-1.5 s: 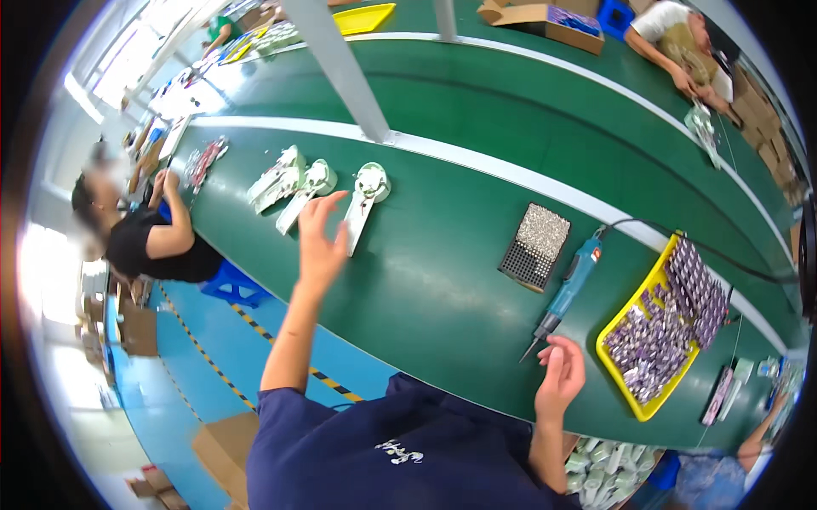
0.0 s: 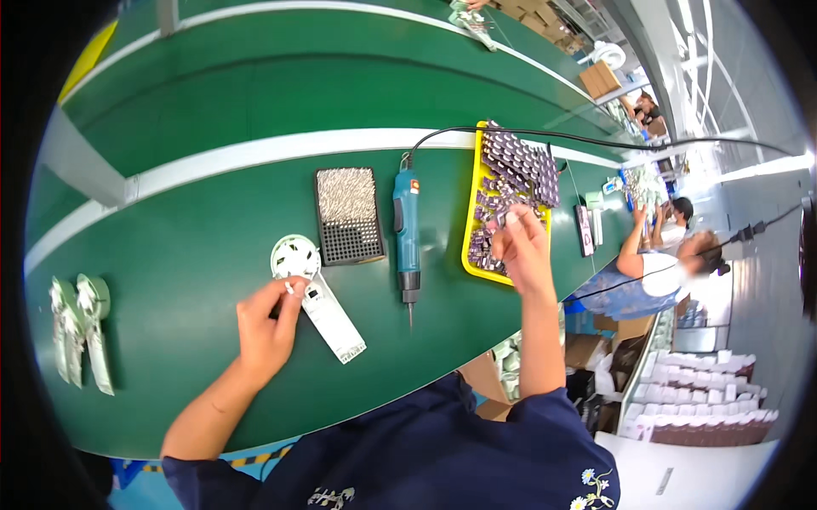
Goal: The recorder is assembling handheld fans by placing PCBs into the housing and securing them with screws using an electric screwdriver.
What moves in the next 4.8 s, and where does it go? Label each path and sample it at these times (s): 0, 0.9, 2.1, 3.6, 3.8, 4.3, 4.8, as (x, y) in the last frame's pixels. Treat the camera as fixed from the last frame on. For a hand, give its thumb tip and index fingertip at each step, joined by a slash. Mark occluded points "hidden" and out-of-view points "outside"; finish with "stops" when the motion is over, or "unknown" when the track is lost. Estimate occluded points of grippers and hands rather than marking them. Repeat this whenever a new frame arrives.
teal electric screwdriver: (407, 232) (407, 232) (407, 232) (407, 232) (403, 219) (436, 202) (391, 179)
pale green fan housing: (315, 293) (299, 297) (293, 294) (300, 293) (303, 286) (307, 242) (311, 259)
small purple circuit board: (503, 219) (336, 295) (310, 296) (310, 289) (306, 284) (306, 242) (316, 257)
left hand: (297, 284)/(303, 281) (292, 276)/(294, 281) (289, 269)/(288, 281) (301, 300)/(297, 291) (296, 293)/(295, 283) (295, 246)/(294, 237) (307, 266)/(305, 254)
right hand: (508, 214)/(504, 209) (339, 315)/(328, 282) (318, 309)/(309, 286) (414, 205)/(422, 199) (398, 205)/(427, 191) (443, 169)/(416, 169) (366, 169)/(367, 168)

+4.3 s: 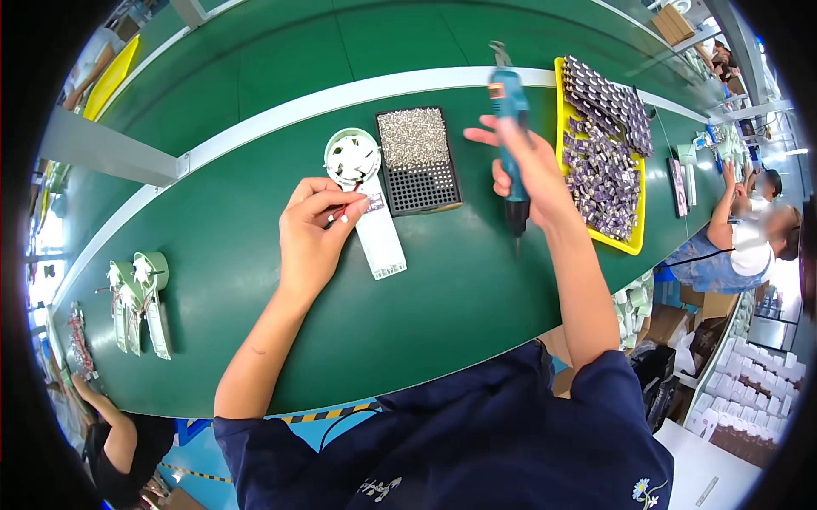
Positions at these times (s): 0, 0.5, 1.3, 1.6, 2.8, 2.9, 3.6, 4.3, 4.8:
teal electric screwdriver: (513, 150) (455, 128) (580, 196) (571, 196) (503, 234) (486, 230) (570, 170) (478, 198) (478, 198)
pale green fan housing: (368, 201) (380, 219) (385, 232) (385, 233) (393, 229) (388, 227) (411, 244) (380, 265) (377, 268)
small purple circuit board: (373, 203) (385, 218) (390, 237) (391, 236) (399, 229) (393, 227) (388, 244) (382, 263) (381, 268)
left hand: (361, 208)/(360, 198) (375, 228)/(372, 216) (381, 253)/(375, 239) (379, 252)/(375, 237) (385, 247)/(385, 230) (381, 244)/(380, 227) (408, 252)/(405, 244) (373, 272)/(369, 246) (373, 267)/(368, 253)
right hand: (517, 114)/(488, 117) (431, 120)/(434, 120) (665, 264)/(640, 114) (658, 264)/(616, 109) (553, 396)/(554, 150) (529, 390)/(524, 132) (614, 165)/(584, 107) (407, 276)/(389, 246) (380, 260)/(367, 251)

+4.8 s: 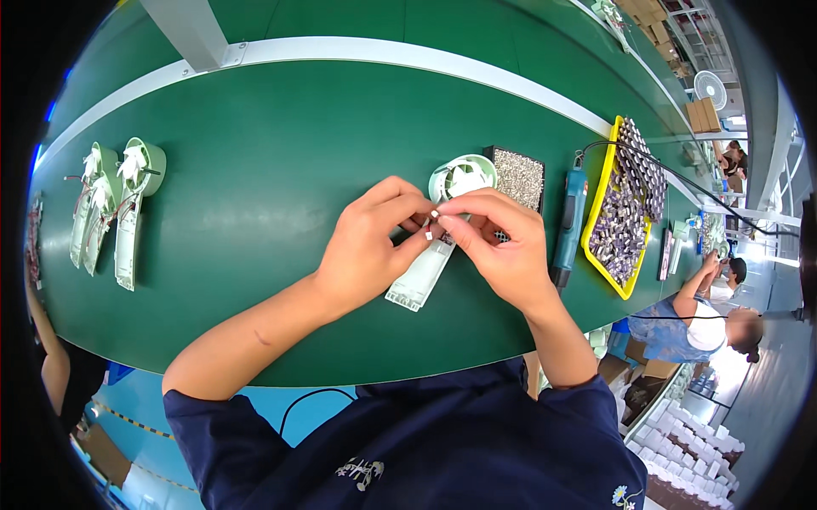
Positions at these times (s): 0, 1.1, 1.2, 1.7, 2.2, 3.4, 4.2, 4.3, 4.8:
pale green fan housing: (440, 232) (454, 230) (455, 230) (469, 226) (463, 223) (468, 223) (467, 216) (467, 209) outside
small purple circuit board: (442, 233) (456, 226) (457, 227) (469, 223) (464, 218) (474, 216) (474, 205) (474, 204) (456, 77)
left hand: (433, 231)/(434, 215) (435, 233)/(440, 213) (435, 233)/(440, 214) (431, 233)/(435, 188) (434, 232)/(435, 188) (445, 232)/(436, 188) (443, 225)/(431, 171) (447, 223)/(440, 183) outside
right hand: (448, 225)/(442, 212) (472, 236)/(477, 228) (473, 237)/(476, 231) (492, 247)/(481, 235) (482, 236)/(466, 217) (472, 222)/(470, 214) (469, 210)/(472, 198) (506, 189)/(505, 172) (561, 288)/(552, 288)

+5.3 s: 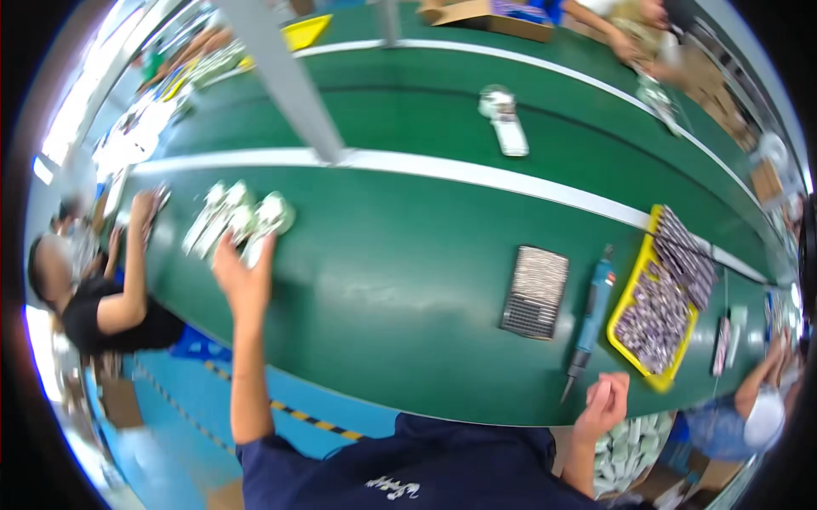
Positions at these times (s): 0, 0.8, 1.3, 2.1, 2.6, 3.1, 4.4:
pale green fan housing: (264, 227) (382, 249) (424, 278) (447, 313) (452, 315) stops
small purple circuit board: hidden hidden hidden (490, 328) (478, 318) (454, 320) (452, 322)
left hand: (276, 234)/(248, 227) (382, 249)/(372, 231) (428, 274)/(429, 271) (441, 301)/(442, 293) (445, 307)/(448, 300) (442, 298)/(442, 289) (442, 307)/(442, 298)
right hand: (605, 380)/(600, 378) (669, 299)/(672, 291) (662, 293)/(662, 289) (493, 334)/(489, 306) (480, 327)/(476, 304) (461, 337)/(461, 310) (465, 337)/(463, 315)

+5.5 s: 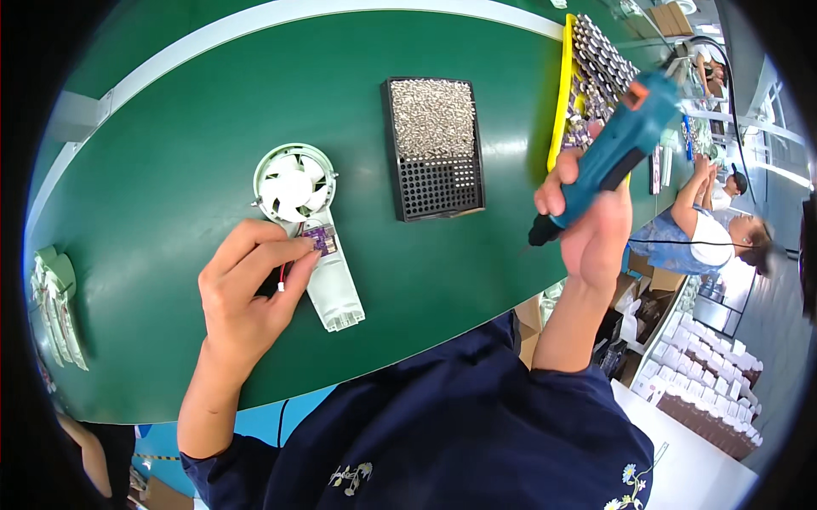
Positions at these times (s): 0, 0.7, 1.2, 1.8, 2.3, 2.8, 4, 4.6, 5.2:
teal electric screwdriver: (610, 153) (620, 171) (643, 180) (538, 320) (465, 354) (538, 163) (503, 263) stops
left hand: (309, 252)/(302, 244) (311, 255)/(305, 245) (311, 252)/(307, 243) (322, 250)/(316, 239) (317, 259)/(306, 252) (296, 239)/(292, 230) (292, 246)/(301, 221) (287, 245)/(289, 233) (301, 235)/(302, 214)
right hand: (600, 180)/(574, 128) (655, 271)/(621, 102) (673, 288)/(647, 111) (564, 460)/(523, 290) (344, 362)/(326, 270) (513, 182)/(542, 156) (338, 193)/(341, 167) (310, 212)/(307, 198) (342, 229)/(343, 217)

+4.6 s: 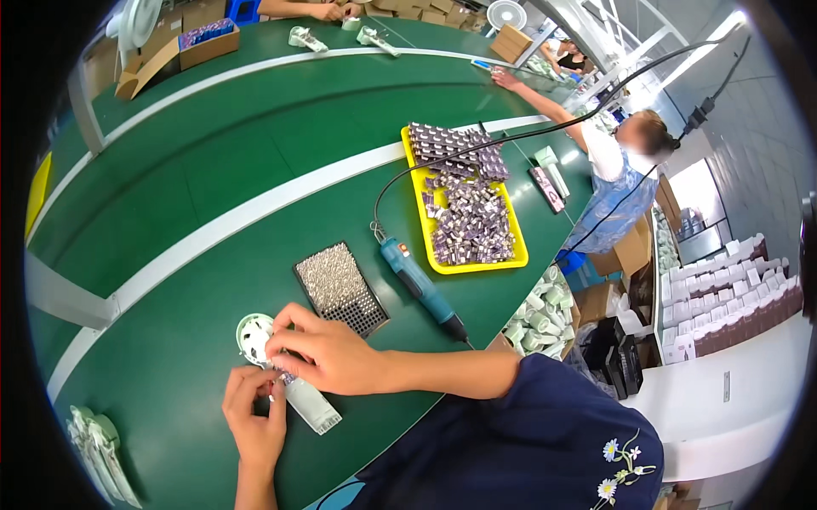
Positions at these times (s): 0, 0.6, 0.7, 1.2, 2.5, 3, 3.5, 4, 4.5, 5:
pale green fan housing: (283, 372) (289, 368) (291, 368) (294, 364) (300, 367) (292, 371) (293, 369) (293, 367) (301, 368) (295, 360)
small purple circuit board: (286, 376) (289, 367) (294, 367) (295, 362) (292, 359) (288, 366) (291, 364) (291, 363) (293, 361) (296, 359)
left hand: (276, 385)/(274, 376) (281, 374)/(276, 361) (284, 376)/(280, 361) (292, 376)/(279, 361) (288, 370)/(280, 359) (289, 373)/(261, 344) (290, 372)/(261, 343) (289, 371)/(262, 343) (289, 373)/(262, 347) (289, 368)/(272, 347)
right hand: (279, 358)/(274, 350) (302, 362)/(299, 355) (302, 354)/(297, 349) (309, 345)/(304, 341) (322, 342)/(298, 346) (300, 359)/(280, 362) (286, 351)/(275, 354) (295, 349)/(289, 345) (298, 343)/(293, 337) (322, 356)/(316, 347)

